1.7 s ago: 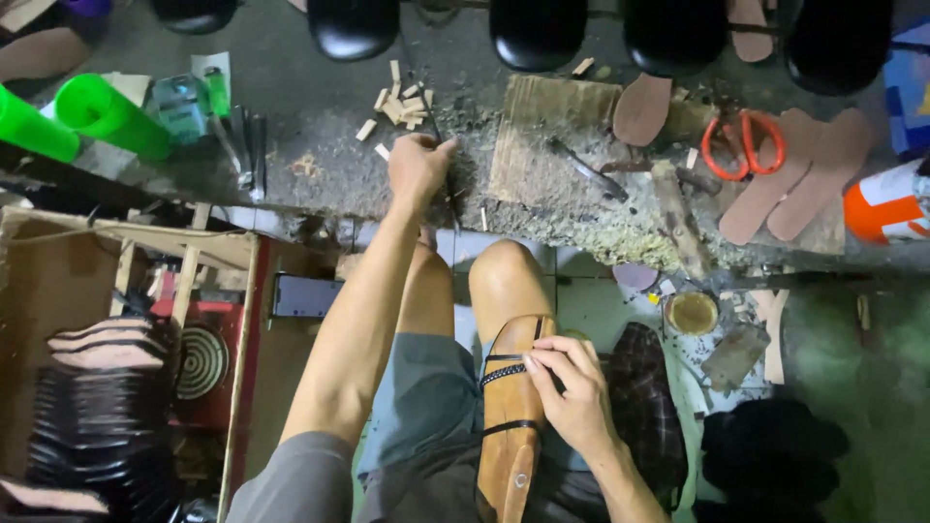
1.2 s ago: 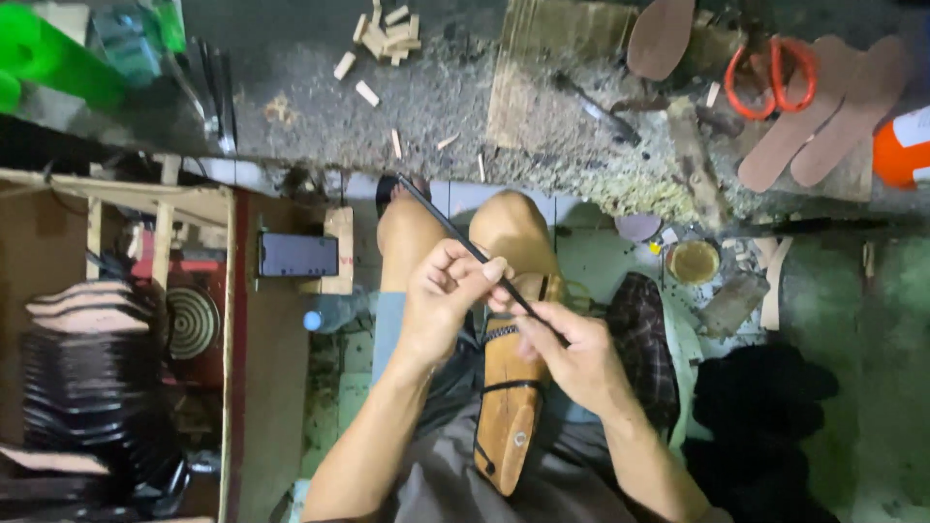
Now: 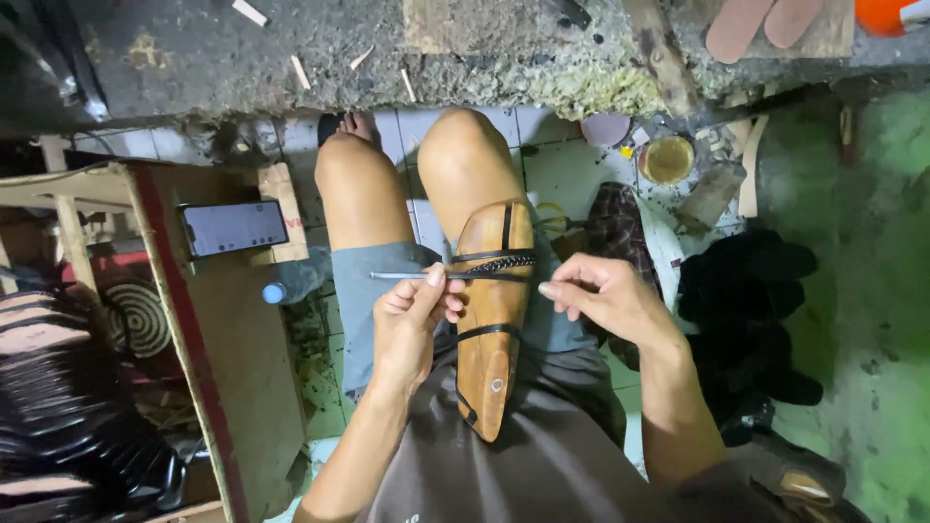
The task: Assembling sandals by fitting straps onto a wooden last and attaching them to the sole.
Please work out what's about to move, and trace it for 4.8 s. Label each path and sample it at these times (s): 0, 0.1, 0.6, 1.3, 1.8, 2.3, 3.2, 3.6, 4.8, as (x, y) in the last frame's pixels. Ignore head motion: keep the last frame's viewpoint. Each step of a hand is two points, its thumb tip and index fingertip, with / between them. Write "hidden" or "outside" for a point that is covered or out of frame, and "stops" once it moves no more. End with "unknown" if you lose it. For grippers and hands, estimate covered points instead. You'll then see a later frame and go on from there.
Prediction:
wooden shoe last: (491, 317) (491, 317) (491, 317) hidden hidden (415, 216) (422, 224) (443, 248) (396, 184)
black strappy sandal: (491, 308) (491, 308) (491, 308) (444, 243) (441, 238) (429, 233) (414, 211) (445, 241) (407, 198)
thin black strap: (477, 275) (472, 275) (495, 274) (469, 281) (448, 271) (439, 264) (417, 231) (438, 261) (362, 206)
left hand: (440, 268)/(450, 284) (438, 266)/(445, 283) (431, 288)/(444, 301) (448, 287)/(441, 221) (433, 288)/(437, 232) (429, 284)/(443, 259) (392, 246)/(400, 211) (428, 311)/(412, 204) (374, 247)/(369, 196)
right hand: (550, 290)/(549, 292) (547, 300)/(539, 299) (576, 259)/(569, 235) (502, 285)/(495, 288) (460, 276)/(459, 285) (456, 269)/(457, 279) (427, 237)/(433, 246) (473, 280)/(474, 309) (382, 226)/(390, 259)

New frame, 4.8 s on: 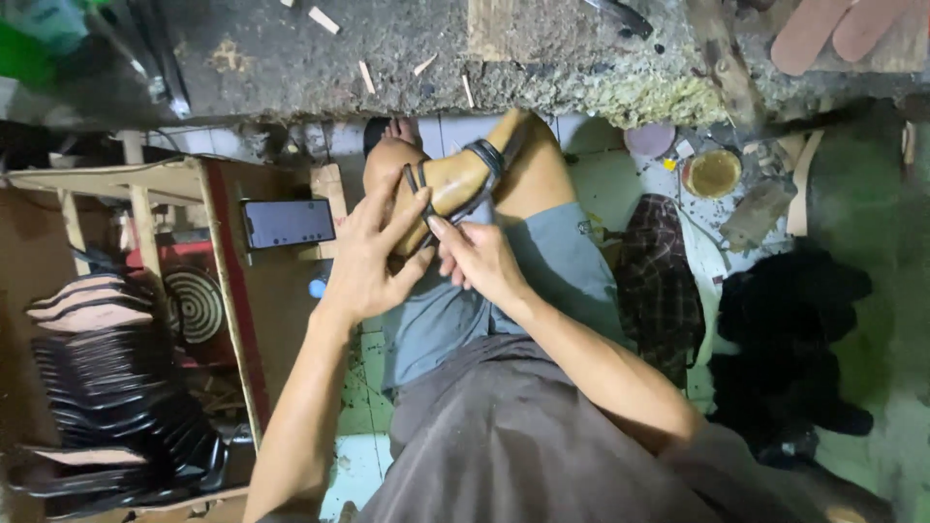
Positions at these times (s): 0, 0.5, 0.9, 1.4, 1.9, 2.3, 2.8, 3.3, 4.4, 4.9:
wooden shoe last: (453, 182) (441, 178) (441, 175) (471, 224) (482, 237) (477, 186) (495, 172) (494, 173) hidden (507, 277)
black strappy sandal: (462, 196) (454, 199) (456, 196) (478, 242) (488, 254) (489, 209) (504, 200) (511, 191) (484, 246) (488, 272)
thin black strap: (426, 200) (435, 206) (430, 191) (460, 219) (478, 228) (460, 192) (474, 197) (475, 194) hidden (513, 286)
wooden-handled hammer: (727, 65) (727, 65) (727, 65) (727, 65) (727, 65) (720, 30) (683, 219) (515, 247) (663, 362) (729, 37)
left hand: (431, 241)/(431, 191) (432, 237)/(417, 183) (448, 220)/(403, 178) (465, 259)/(441, 224) (480, 277)/(464, 242) (470, 222)/(442, 190) (470, 182)/(477, 190) (458, 185)/(470, 198) (459, 219)/(456, 210) (455, 236)/(486, 222)
right hand: (437, 223)/(441, 256) (448, 239)/(437, 244) (451, 237)/(444, 246) (438, 174)/(432, 177) (461, 188)/(463, 194) (697, 26)/(732, 11) (647, 243)/(647, 216) (538, 281)/(537, 268) (586, 329)/(590, 317) (698, 78)/(744, 72)

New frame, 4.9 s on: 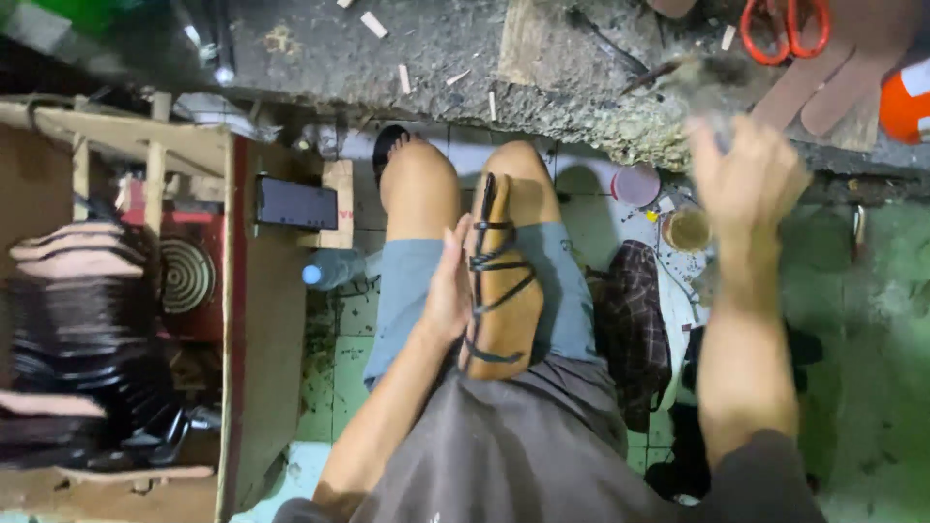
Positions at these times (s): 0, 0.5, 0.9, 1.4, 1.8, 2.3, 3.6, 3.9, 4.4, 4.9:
wooden shoe last: (503, 283) (486, 319) (487, 317) (440, 291) (406, 288) (403, 268) (467, 355) (472, 336) stops
black strappy sandal: (484, 279) (478, 308) (477, 307) (429, 278) (388, 270) (371, 265) (279, 215) (396, 188) (491, 143) (423, 186)
thin black strap: (506, 295) (490, 320) (487, 316) (429, 290) (377, 238) (390, 269) hidden (412, 218) (490, 164) (427, 198)
left hand: (460, 240)/(488, 235) (475, 279)/(497, 281) (477, 282)/(500, 286) (396, 266)/(451, 252) (350, 254)/(410, 228) (364, 262)/(375, 233) (317, 234)/(328, 204) (431, 323)/(430, 212) (460, 235)/(459, 214) (342, 201)/(432, 161)
right hand: (682, 138)/(718, 137) (590, 236)/(574, 258) (565, 373)/(575, 394) (460, 281)/(443, 261) (452, 324)/(434, 313) (466, 311)/(466, 252) (505, 398)/(478, 335) (454, 333)/(450, 304) (500, 282)/(497, 271) (474, 302)/(471, 305)

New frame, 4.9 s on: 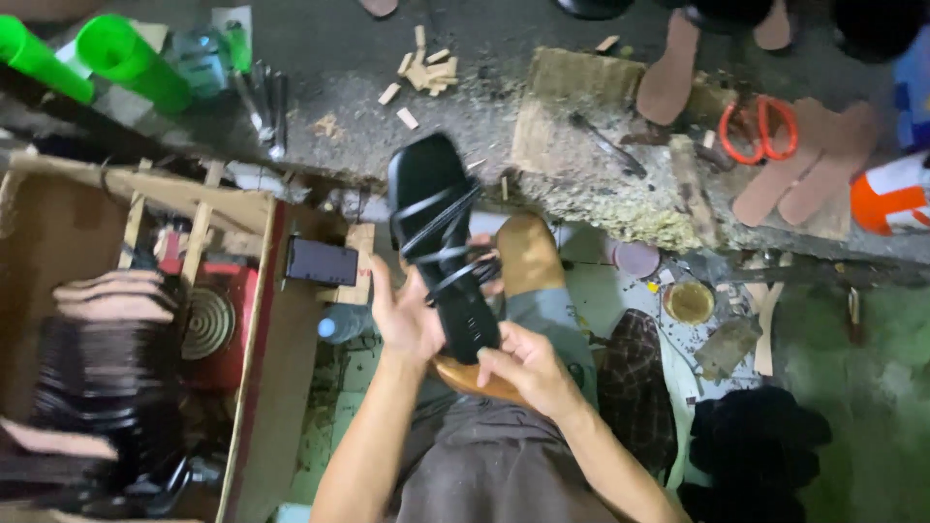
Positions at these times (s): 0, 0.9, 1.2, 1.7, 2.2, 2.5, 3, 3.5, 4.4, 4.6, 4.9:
wooden shoe last: (480, 381) (491, 394) (458, 344) (464, 341) (467, 408) (473, 420) (452, 371) (466, 337) (468, 367) (461, 361) (459, 329)
black strappy sandal: (445, 244) (324, 267) (372, 260) (406, 300) (450, 358) (461, 380) (427, 347) (451, 323) (466, 353) (461, 350) (453, 320)
thin black strap: (448, 254) (335, 270) (387, 276) (422, 313) (448, 358) (461, 380) (422, 352) (442, 317) (466, 348) (457, 343) (450, 314)
left hand: (374, 255)/(454, 223) (265, 278)/(350, 230) (358, 300)/(405, 253) (343, 300)/(385, 254) (427, 287)/(468, 263) (457, 322)/(480, 279) (368, 311)/(392, 274) (404, 296)/(448, 259) (473, 353)/(475, 341) (466, 344)/(472, 331) (386, 298)/(428, 267)
right hand: (485, 351)/(482, 354) (540, 408)/(540, 379) (507, 376)/(511, 341) (515, 373)/(520, 338) (488, 387)/(483, 360) (482, 395)/(489, 372) (504, 485)/(501, 383) (507, 391)/(530, 350) (467, 387)/(491, 364) (475, 403)/(494, 337) (495, 406)/(516, 342)

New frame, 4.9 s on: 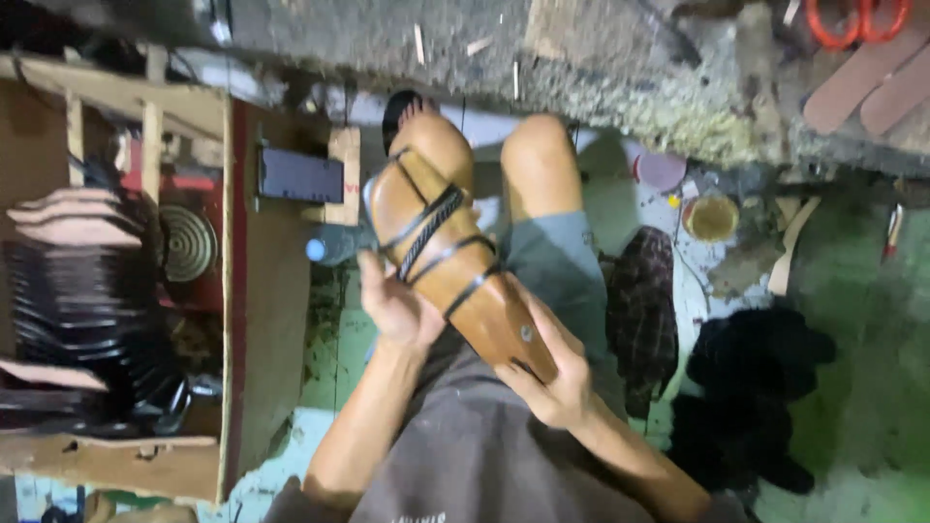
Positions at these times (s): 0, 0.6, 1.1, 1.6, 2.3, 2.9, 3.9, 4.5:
wooden shoe last: (459, 269) (471, 227) (455, 239) (459, 228) (485, 230) (493, 185) (524, 166) (522, 165)
black strappy sandal: (452, 261) (462, 219) (469, 257) (471, 244) (489, 249) (497, 210) (516, 191) (514, 191)
thin black strap: (448, 254) (457, 210) (482, 242) (484, 232) (506, 231) (497, 184) (514, 169) (512, 167)
flat metal shank strip: outside outside outside outside hidden hidden (519, 191) (518, 191)
left hand: (371, 234)/(422, 196) (435, 214)/(467, 187) (428, 147)/(418, 138) outside (408, 183)/(417, 194) (428, 219)/(407, 181) (457, 185)/(425, 155) (455, 190)/(423, 160)
right hand: (498, 358)/(525, 289) (524, 307)/(538, 269) (520, 240)/(526, 219) (526, 235)/(527, 216) (517, 249)/(535, 218) (540, 205)/(539, 167) (533, 209)/(536, 189) (525, 206)/(531, 186)

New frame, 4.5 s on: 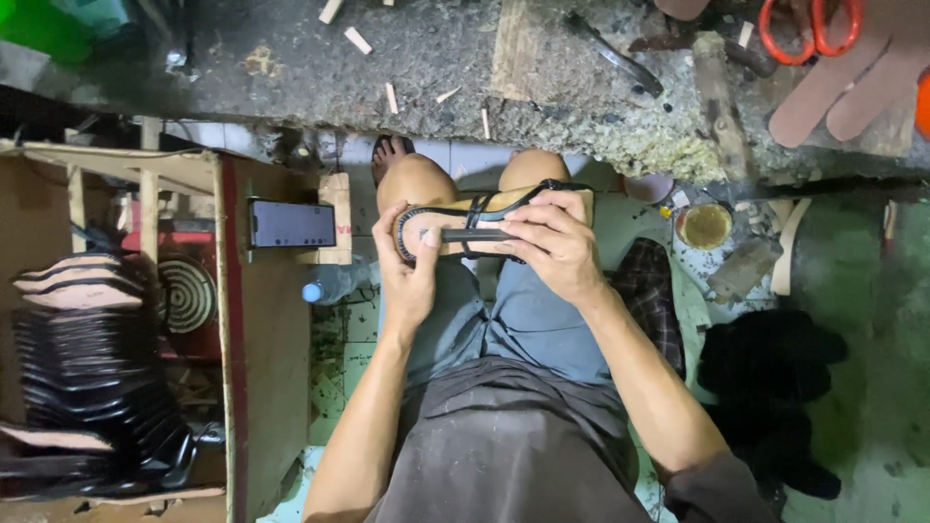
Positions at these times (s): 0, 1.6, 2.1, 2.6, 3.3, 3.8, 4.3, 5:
wooden shoe last: (491, 202) (494, 208) (489, 201) (490, 208) (458, 211) stops
black strappy sandal: (487, 227) (495, 232) (490, 226) (490, 233) (464, 235) stops
thin black strap: (482, 205) (483, 212) (479, 206) (478, 214) (466, 212) (458, 208) stops
wooden-handled hammer: (721, 105) (512, 282) (660, 272) (730, 151) (764, 129) stops
flat metal shank strip: (480, 235) (479, 243) (480, 236) (483, 247) (451, 236) (434, 234) stops
small tan wedge piece: hidden hidden hidden hidden hidden hidden outside (409, 96)
left hand: (430, 231)/(397, 205) (427, 224)/(399, 206) (425, 224)/(393, 206) (420, 235)/(391, 219) (410, 244)/(387, 223) (406, 239)/(383, 221) stops
right hand: (498, 241)/(501, 222) (528, 317)/(541, 313) (596, 307)/(597, 319) (696, 183)/(725, 194) outside/(394, 3) outside outside (433, 86)/(426, 94)

